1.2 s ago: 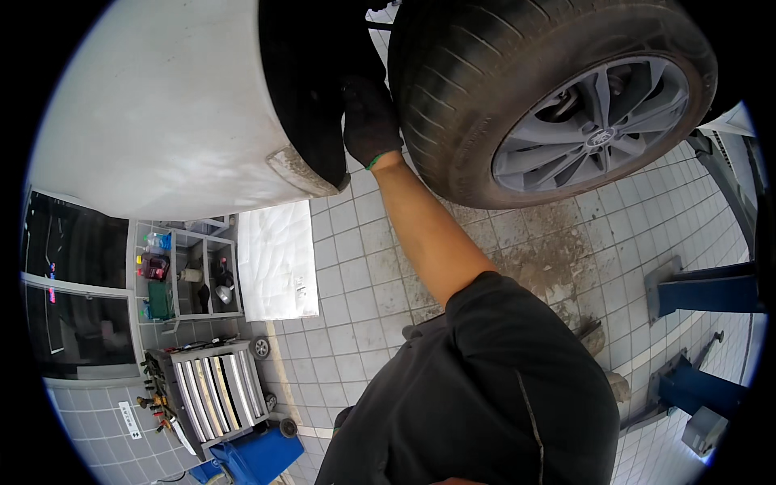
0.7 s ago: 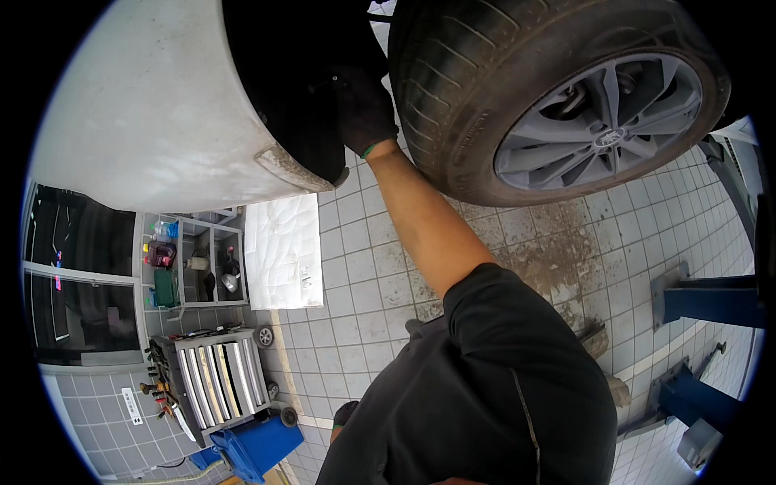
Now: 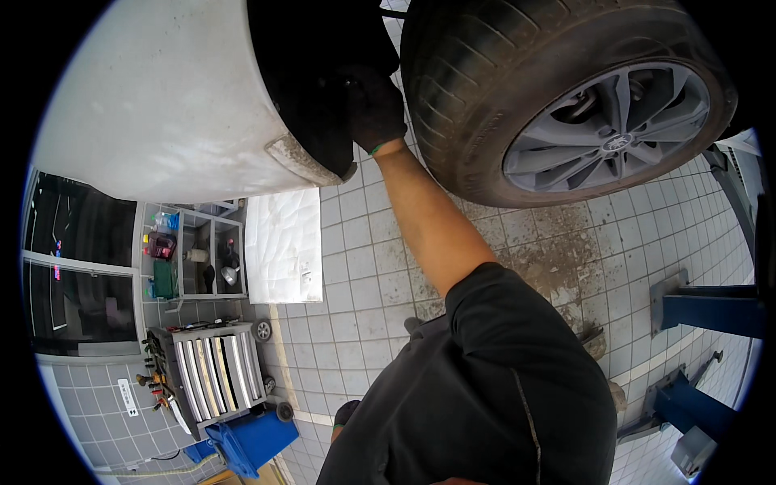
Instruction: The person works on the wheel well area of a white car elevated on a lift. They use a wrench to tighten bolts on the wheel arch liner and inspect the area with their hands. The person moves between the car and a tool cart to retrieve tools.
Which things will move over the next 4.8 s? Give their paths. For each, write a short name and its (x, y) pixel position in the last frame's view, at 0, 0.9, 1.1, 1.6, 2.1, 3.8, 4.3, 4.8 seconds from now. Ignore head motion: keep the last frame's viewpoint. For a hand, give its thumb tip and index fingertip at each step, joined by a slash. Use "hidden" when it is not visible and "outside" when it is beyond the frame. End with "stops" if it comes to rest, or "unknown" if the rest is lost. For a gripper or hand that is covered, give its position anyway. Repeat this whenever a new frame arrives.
small metal socket wrench: (348, 82) (342, 69) (341, 65) (345, 53) (365, 128) hidden hidden hidden
left hand: (359, 402)/(363, 406) (354, 394)/(358, 398) (353, 394)/(357, 398) (355, 388)/(359, 393) (379, 400)/(382, 403) (356, 177)/(337, 188) (333, 160)/(319, 190) (360, 182)/(344, 204)
right hand: (348, 82)/(337, 66) (343, 75)/(338, 63) (343, 73)/(339, 63) (340, 68)/(341, 59) (365, 140)/(361, 124) (599, 320)/(599, 324) (615, 271)/(613, 276) (608, 288)/(605, 292)

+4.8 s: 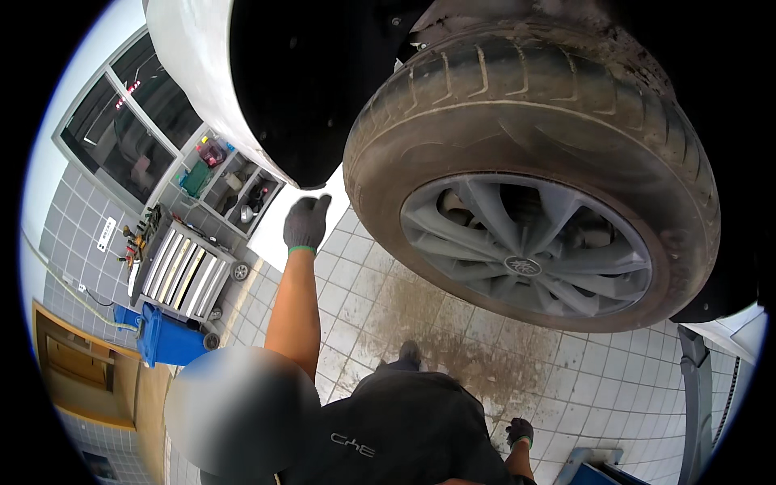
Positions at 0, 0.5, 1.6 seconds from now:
small metal socket wrench: hidden (450, 343) (291, 150)
left hand: (328, 196)/(317, 206) (313, 317)/(308, 323) (266, 322)/(264, 321)
right hand: (514, 417)/(510, 419) (447, 338)/(449, 332) (293, 134)/(289, 139)

